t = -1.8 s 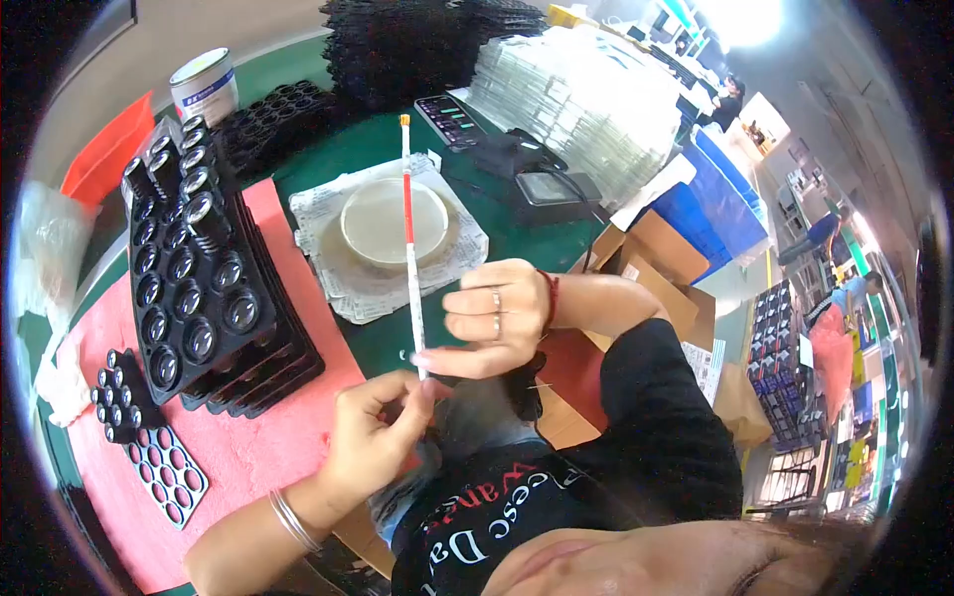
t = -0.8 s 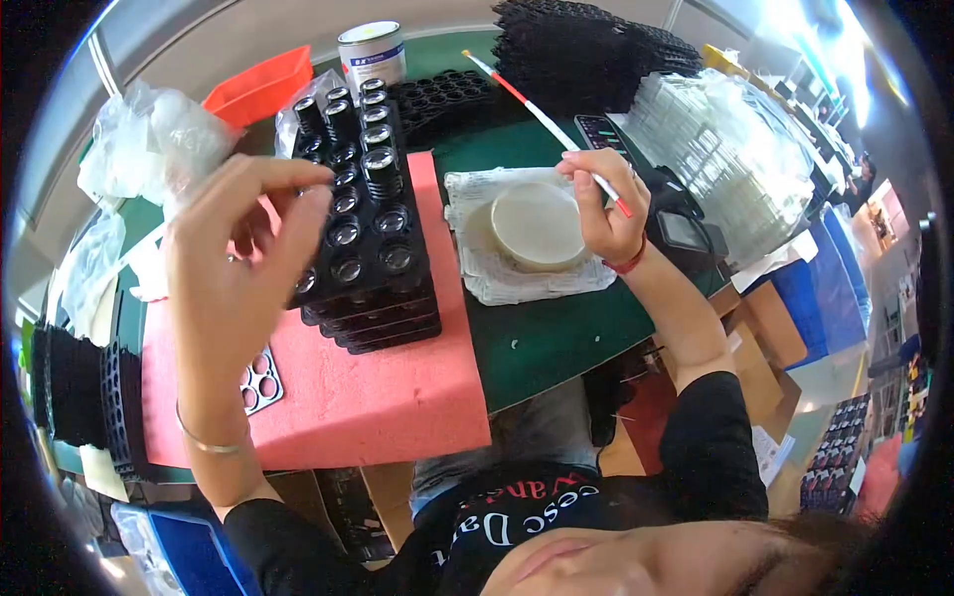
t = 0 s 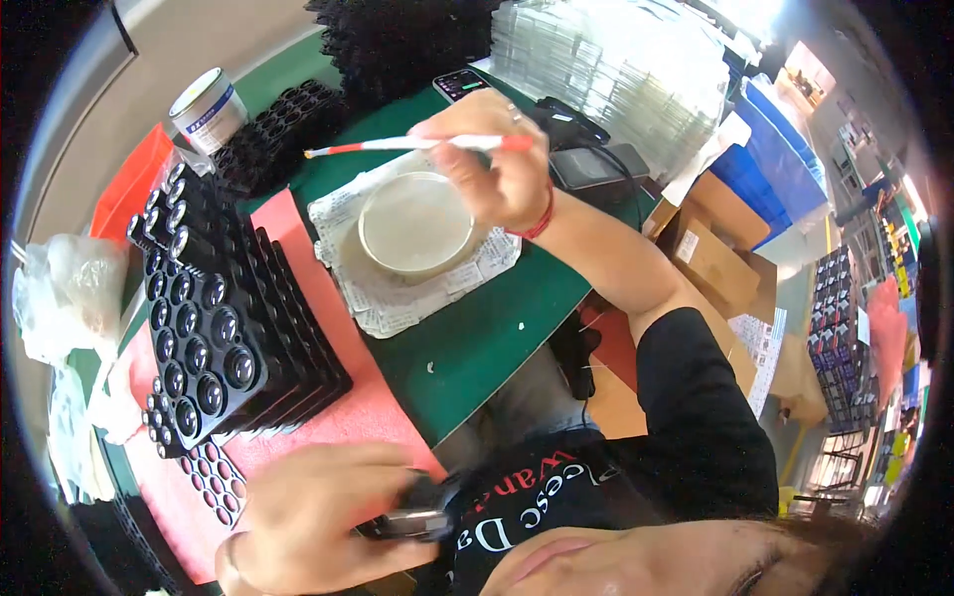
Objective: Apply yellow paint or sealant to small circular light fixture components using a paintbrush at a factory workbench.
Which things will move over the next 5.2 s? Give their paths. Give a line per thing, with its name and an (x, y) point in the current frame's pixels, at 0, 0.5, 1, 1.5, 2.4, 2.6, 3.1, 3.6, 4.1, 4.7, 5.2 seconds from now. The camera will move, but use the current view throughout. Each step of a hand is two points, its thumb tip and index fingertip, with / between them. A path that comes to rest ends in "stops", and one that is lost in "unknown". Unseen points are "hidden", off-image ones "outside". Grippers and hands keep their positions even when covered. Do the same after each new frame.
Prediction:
red and white paintbrush: (417, 143) (518, 150) (495, 156) (495, 144) (498, 135) (507, 170) (503, 223) (507, 216) (507, 207) (499, 221) (503, 215)
black cylindrical lens component: (417, 514) (417, 406) (413, 389) (413, 387) (408, 377) (403, 374) stops
left hand: (429, 526)/(411, 475) (430, 425)/(414, 395) (428, 417)/(415, 382) (427, 413)/(409, 378) (418, 402)/(405, 374) (416, 398)/(402, 373) (417, 395)/(403, 374) (416, 393)/(403, 369) (410, 390)/(402, 361) stops
right hand: (434, 147)/(436, 141) (594, 119)/(562, 117) (586, 117)/(544, 108) (574, 79)/(537, 89) (578, 47)/(551, 59) (553, 52)/(536, 68) (553, 71)/(534, 92) (579, 70)/(548, 94) (570, 62)/(552, 88) (566, 70)/(543, 101) (580, 68)/(555, 96)

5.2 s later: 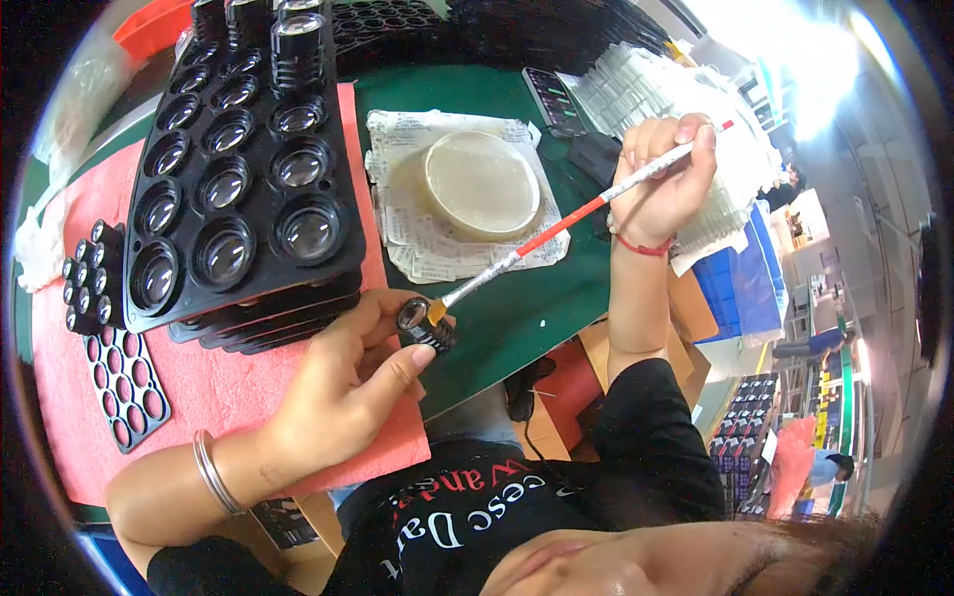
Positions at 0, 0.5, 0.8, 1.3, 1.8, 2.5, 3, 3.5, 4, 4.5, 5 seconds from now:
red and white paintbrush: (584, 210) (586, 164) (585, 167) (591, 161) (595, 156) (651, 130) (644, 124) (627, 123) (602, 138) (600, 148) (599, 127)
black cylindrical lens component: (425, 325) (445, 424) (203, 406) (103, 334) (92, 330) hidden hidden hidden hidden hidden hidden
black cylindrical lens component: (209, 18) (209, 18) (209, 18) (209, 18) (209, 18) (191, 28) hidden (449, 379) (451, 376) (455, 370) (446, 339)
left hand: (426, 349)/(424, 315) (426, 450)/(429, 407) (215, 435)/(188, 396) (114, 347)/(101, 335) (94, 347)/(80, 325) (166, 55)/(170, 45) (59, 202)/(80, 117) (443, 405)/(441, 365) (449, 403)/(439, 361) (450, 395)/(444, 353) (447, 376)/(433, 334)
right hand: (717, 133)/(685, 140) (713, 119)/(685, 129) (712, 128)/(683, 137) (710, 131)/(681, 134) (708, 132)/(678, 134) (718, 127)/(693, 120) (725, 121)/(690, 113) (720, 118)/(683, 114) (703, 113)/(666, 111) (695, 103)/(667, 115) (721, 122)/(692, 118)

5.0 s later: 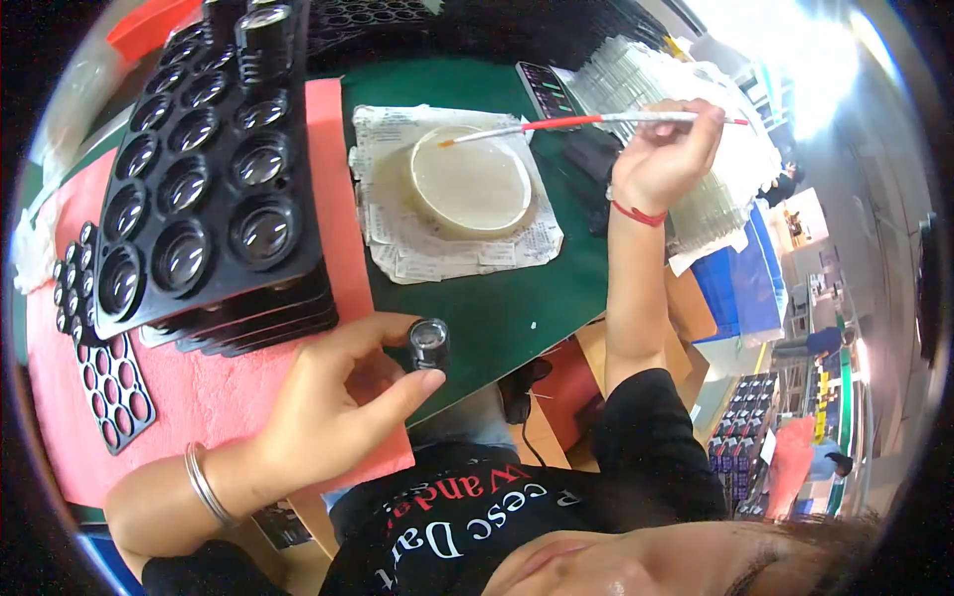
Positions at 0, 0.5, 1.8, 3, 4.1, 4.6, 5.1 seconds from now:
red and white paintbrush: (593, 119) (584, 206) (570, 198) (578, 119) (497, 328) (464, 313) (456, 312)
black cylindrical lens component: (429, 343) (421, 329) (412, 326) (74, 349) hidden hidden hidden
left hand: (429, 382)/(416, 337) (435, 369)/(417, 329) (425, 359)/(415, 319) (83, 352)/(76, 344) (482, 443)/(555, 400) (461, 426)/(508, 380) (463, 436)/(511, 391)
right hand: (722, 114)/(691, 110) (691, 99)/(665, 111) (695, 103)/(662, 112) (692, 100)/(663, 103) (513, 387)/(533, 351) (554, 88)/(544, 81) (560, 83)/(548, 84)

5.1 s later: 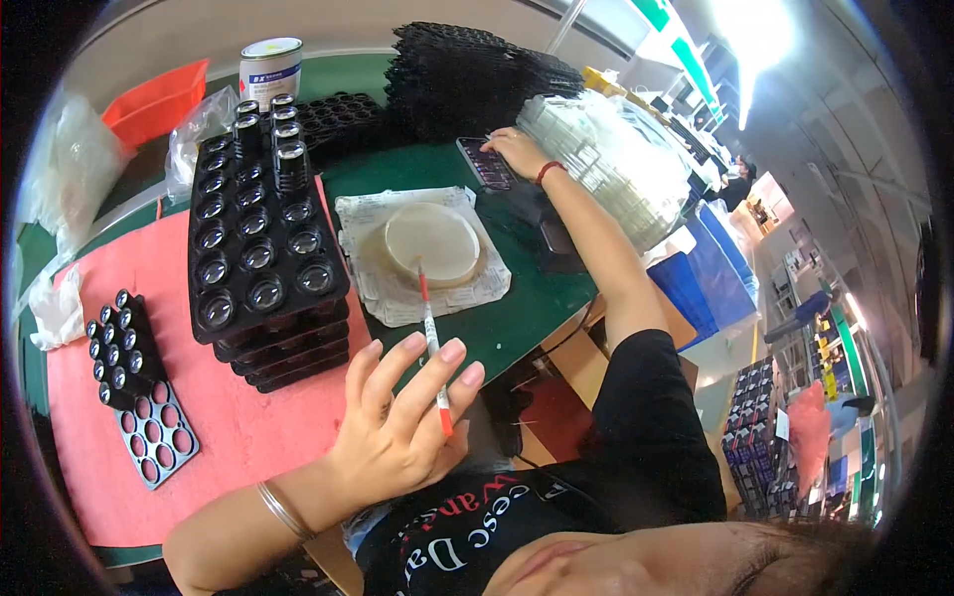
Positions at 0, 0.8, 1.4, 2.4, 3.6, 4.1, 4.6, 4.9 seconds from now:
right hand: (495, 149)/(485, 151) (492, 150)/(481, 152) (494, 138)/(491, 142) (496, 138)/(479, 153) (493, 145)/(483, 159) (502, 140)/(505, 158) stops

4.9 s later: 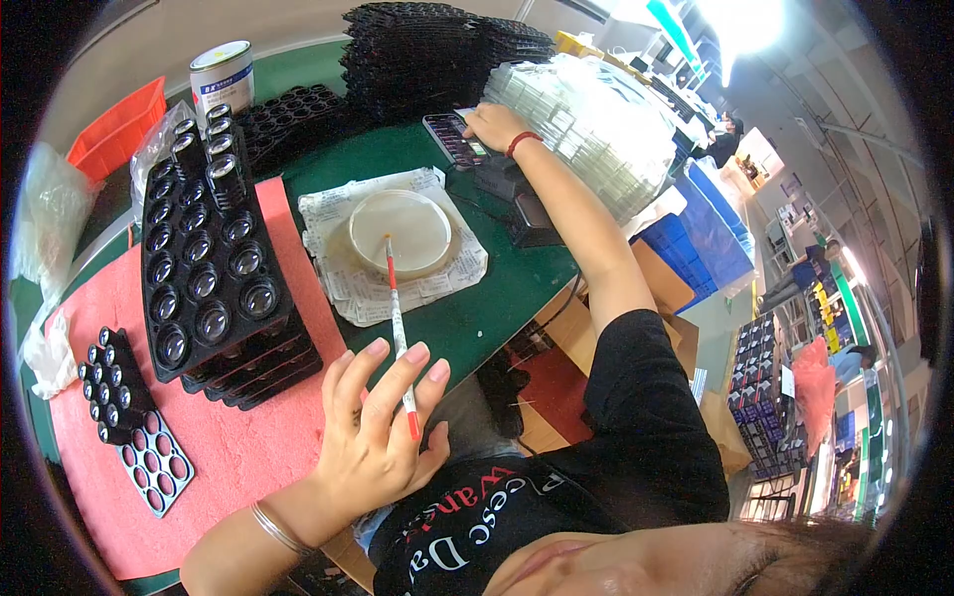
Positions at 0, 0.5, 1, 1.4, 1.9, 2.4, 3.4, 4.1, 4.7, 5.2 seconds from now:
red and white paintbrush: (398, 319) (396, 319) (395, 319) (394, 318) (401, 318) (399, 324) (531, 145) (534, 140) (505, 144) (492, 152)
black cylindrical lens component: (188, 153) (188, 153) (188, 153) (188, 153) (188, 153) (188, 153) (188, 153) (127, 151) (371, 371) (368, 363)
right hand: (467, 117)/(472, 134) (458, 122)/(448, 133) (444, 156)/(459, 118) (451, 151)/(464, 104) (476, 94)/(485, 78) (417, 357)/(379, 330) (586, 138)/(555, 129) (590, 121)/(567, 119) (591, 112)/(574, 112) (531, 117)/(512, 123)

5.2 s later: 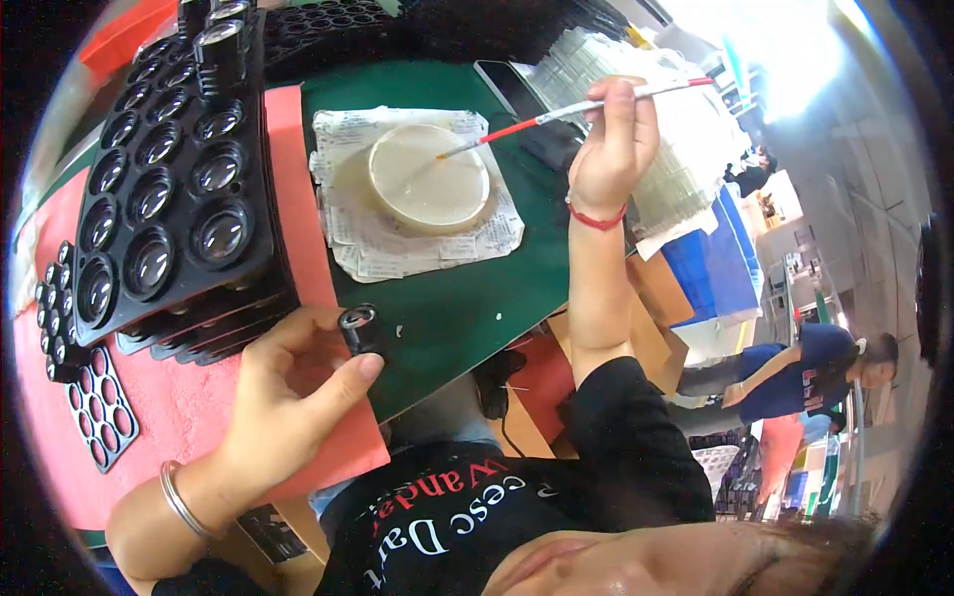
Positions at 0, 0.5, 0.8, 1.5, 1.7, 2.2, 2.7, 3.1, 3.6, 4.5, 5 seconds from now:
red and white paintbrush: (569, 110) (565, 178) (534, 204) (535, 193) (536, 185) (538, 212) (543, 191) (544, 226) (537, 205) (516, 137) (512, 132)
black cylindrical lens component: (361, 329) (359, 316) (361, 318) (364, 317) (368, 321) (369, 319) (369, 321) (369, 317) (368, 318) (400, 451) (84, 357)
left hand: (374, 363)/(356, 333) (371, 355)/(357, 331) (370, 351)/(355, 335) (363, 349)/(366, 316) (368, 350)/(369, 312) (369, 354)/(360, 317) (367, 355)/(370, 317) (366, 355)/(356, 312) (366, 355)/(361, 313) (369, 479)/(384, 444) (91, 369)/(81, 367)
right hand: (628, 85)/(601, 86) (679, 112)/(651, 116) (660, 119)/(631, 134) (660, 122)/(628, 131) (665, 122)/(636, 132) (671, 132)/(638, 147) (670, 128)/(638, 139) (681, 139)/(647, 152) (672, 130)/(639, 144) (631, 98)/(603, 97) (624, 95)/(597, 92)

